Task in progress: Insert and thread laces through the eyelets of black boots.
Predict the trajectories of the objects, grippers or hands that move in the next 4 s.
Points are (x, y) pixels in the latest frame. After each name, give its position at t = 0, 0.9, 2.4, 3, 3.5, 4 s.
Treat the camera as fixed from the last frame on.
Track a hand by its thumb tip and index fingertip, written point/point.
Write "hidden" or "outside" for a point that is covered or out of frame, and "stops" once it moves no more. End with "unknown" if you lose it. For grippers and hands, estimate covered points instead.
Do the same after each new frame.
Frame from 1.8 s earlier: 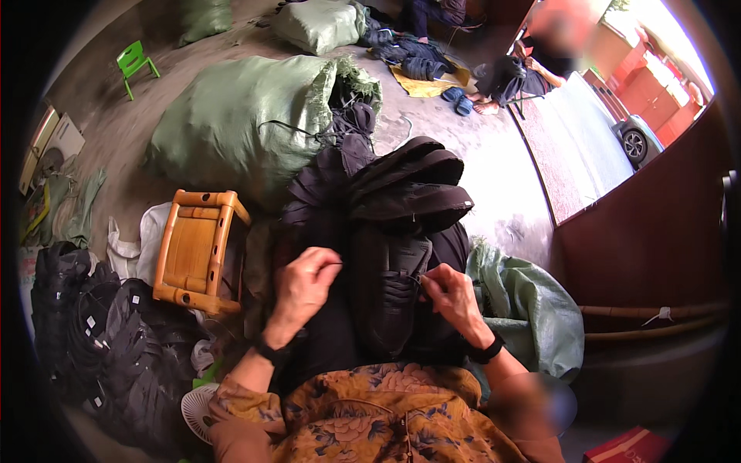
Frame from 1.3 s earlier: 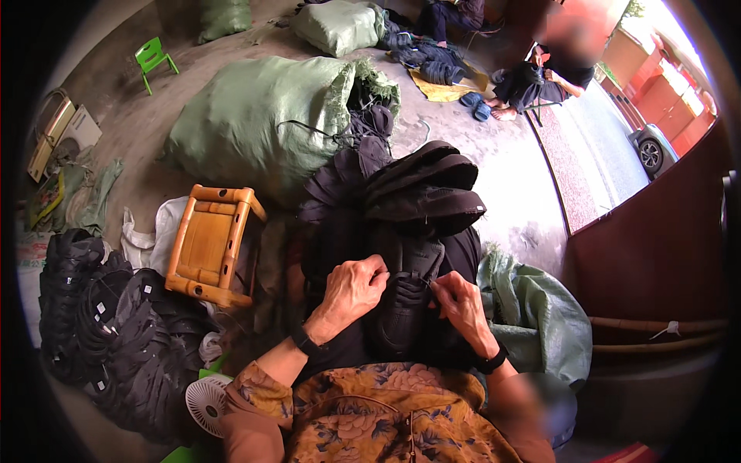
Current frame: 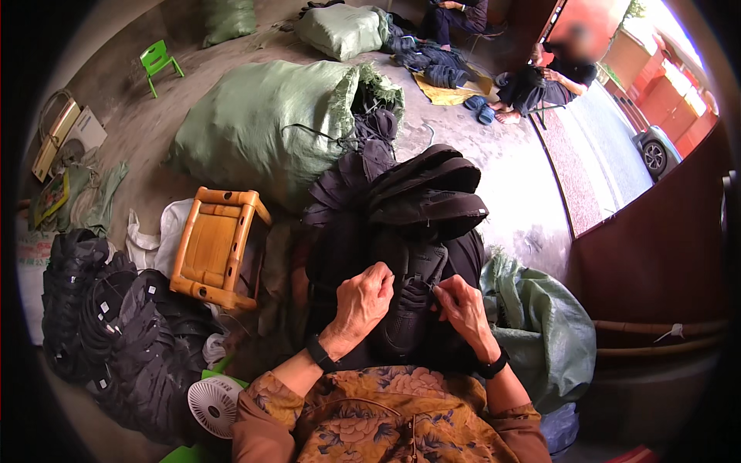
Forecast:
black shoelace: (413, 285) (415, 285) (446, 281) (472, 276) (448, 273) (442, 287)
left hand: (387, 277)/(383, 281) (394, 279)/(391, 280) (384, 279)/(381, 279) (379, 278)/(380, 277) (427, 299)/(423, 286) (430, 280)/(428, 277)
right hand: (437, 290)/(439, 290) (437, 289)/(439, 290) (494, 242)/(487, 247) (582, 248)/(576, 252) (469, 268)/(463, 268) (456, 279)/(451, 282)

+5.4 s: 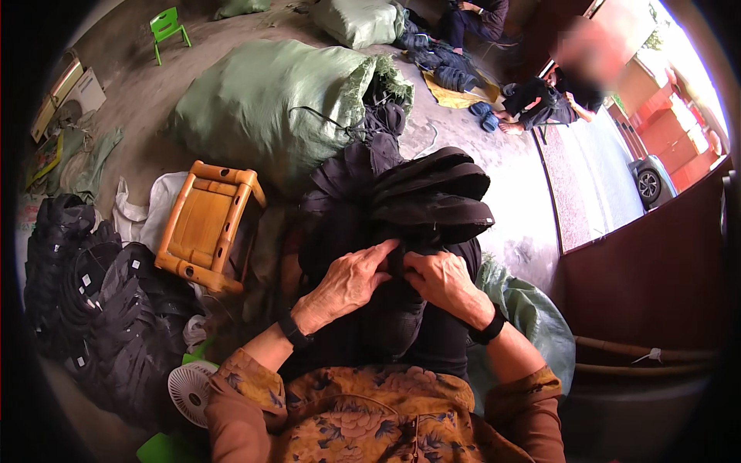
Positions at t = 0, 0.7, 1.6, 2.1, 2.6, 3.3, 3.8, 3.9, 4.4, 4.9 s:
black shoelace: (398, 278) (398, 284) (405, 280) (399, 283) (402, 284) (404, 285) (402, 285) (403, 285) (501, 257) (527, 259)
left hand: (382, 274)/(395, 240) (374, 285)/(377, 268) (386, 272)/(394, 264) (384, 278)/(389, 267) (389, 285)/(395, 266) (393, 289)/(395, 269) (388, 290)/(391, 271) (389, 290)/(391, 270) (392, 279)/(398, 270) (438, 269)/(447, 255)
right hand: (410, 273)/(412, 267) (409, 278)/(409, 274) (413, 272)/(413, 268) (409, 284)/(401, 278) (406, 273)/(412, 287) (408, 281)/(407, 277) (408, 280)/(406, 282) (403, 284)/(403, 287) (686, 195)/(682, 195) unknown

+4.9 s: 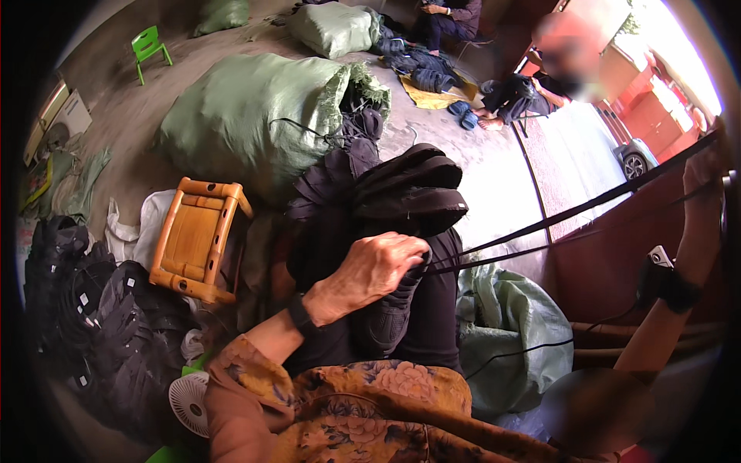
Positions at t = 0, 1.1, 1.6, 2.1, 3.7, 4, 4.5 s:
black boot upper: (388, 301) (386, 287) stops
black shoelace: (504, 243) (374, 259) (394, 280) (394, 275) (400, 281) (419, 279) (424, 283)
left hand: (417, 260)/(424, 247) (144, 137)/(147, 128) (217, 242)/(221, 236) (365, 263)/(363, 262) (380, 264)/(382, 264) (381, 263)/(385, 260) (383, 286)/(384, 273)
right hand: (709, 161)/(705, 111) (438, 272)/(430, 265) (426, 280)/(425, 280) (420, 272)/(425, 272) (422, 276)/(423, 280) (425, 279)/(428, 261) (421, 259)/(423, 260)

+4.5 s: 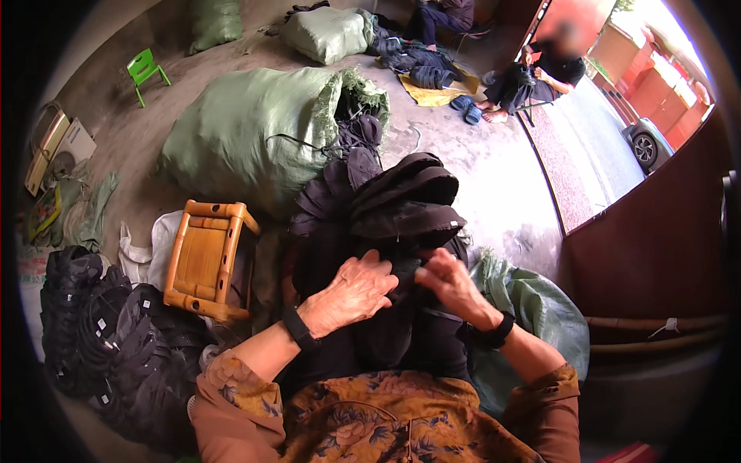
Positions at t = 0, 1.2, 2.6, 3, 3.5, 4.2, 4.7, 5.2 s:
black shoelace: (425, 296) (431, 269) (477, 247) (454, 248) (460, 246) (535, 247) (407, 279) (407, 284)
left hand: (384, 302)/(383, 289) (366, 284)/(373, 276) (385, 293)/(384, 293) (374, 286)/(380, 278) (390, 282)/(375, 278) (424, 271)/(438, 250) (212, 215)/(215, 206) (330, 264)/(332, 261)
right hand: (421, 273)/(424, 273) (394, 284)/(393, 280) (624, 194)/(615, 182) (569, 204)/(559, 199) (583, 192)/(572, 185) (690, 191)/(671, 165) (544, 262)/(544, 257) (432, 286)/(431, 288)

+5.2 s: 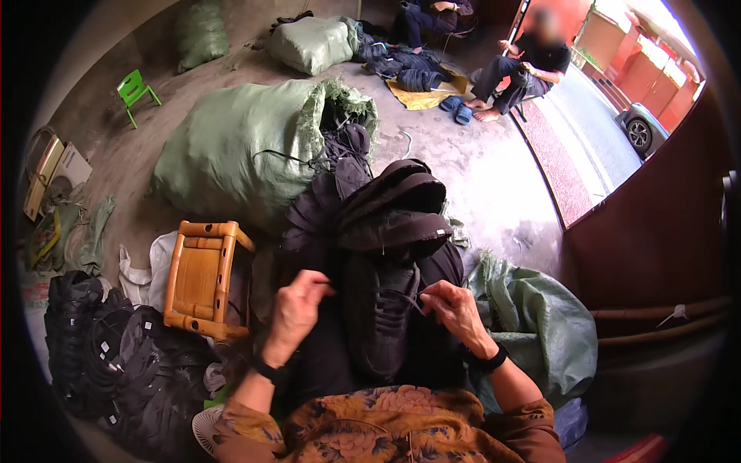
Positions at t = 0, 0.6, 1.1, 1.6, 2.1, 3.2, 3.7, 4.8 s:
black boot upper: (383, 315) (379, 320) (384, 318) (383, 321) (378, 323) (362, 325) (369, 326) (369, 326)
black shoelace: (397, 296) (386, 299) (391, 302) (390, 300) (412, 293) (410, 274) (404, 288) (404, 288)
left hand: (319, 280)/(321, 277) (345, 297)/(343, 288) (366, 287)/(361, 287) (359, 292)/(365, 285) (352, 291)/(368, 283) (362, 305)/(362, 280) (356, 276)/(348, 243) (365, 236)/(371, 207)
right hand: (425, 296)/(425, 298) (413, 291)/(421, 291) (418, 294)/(421, 301) (420, 296)/(419, 281) (459, 254)/(452, 258) (381, 290)/(381, 290) (459, 323)/(459, 304) (418, 300)/(414, 277)

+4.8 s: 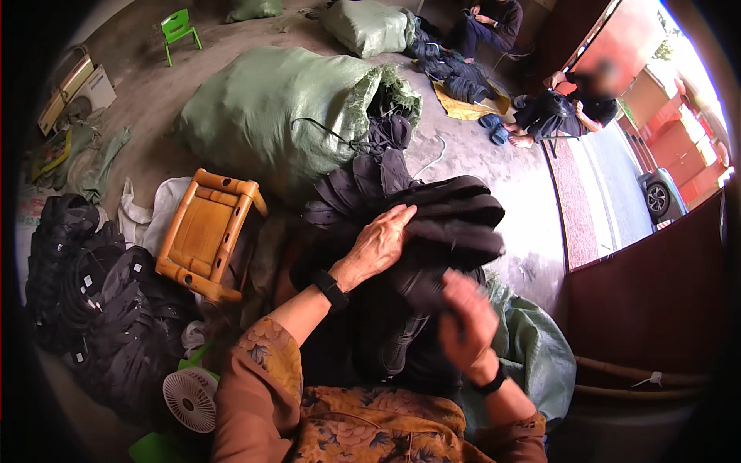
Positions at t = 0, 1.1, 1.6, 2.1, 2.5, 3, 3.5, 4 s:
bundle of black boot uppers: (446, 220) (463, 209) (466, 219) (466, 219) (466, 219) (470, 212) (479, 219) (479, 219)
black boot upper: (420, 281) (391, 303) (401, 307) (402, 313) (409, 310) (412, 305) (401, 313) (406, 312)
white string: hidden (444, 260) (430, 260) (441, 256) (448, 244) stops
left hand: (398, 232)/(410, 205) (389, 259)/(399, 250) (400, 272)/(381, 223) (396, 292)/(403, 259) (399, 300)/(397, 244) (404, 304)/(393, 233) (392, 291)/(400, 255) (391, 295)/(397, 260)
right hand: (443, 310)/(448, 287) (523, 200)/(510, 198) (479, 271)/(484, 254) (447, 287)/(440, 275) (456, 268)/(453, 245) (420, 232)/(420, 222) (430, 286)/(435, 267) (465, 289)/(457, 264)

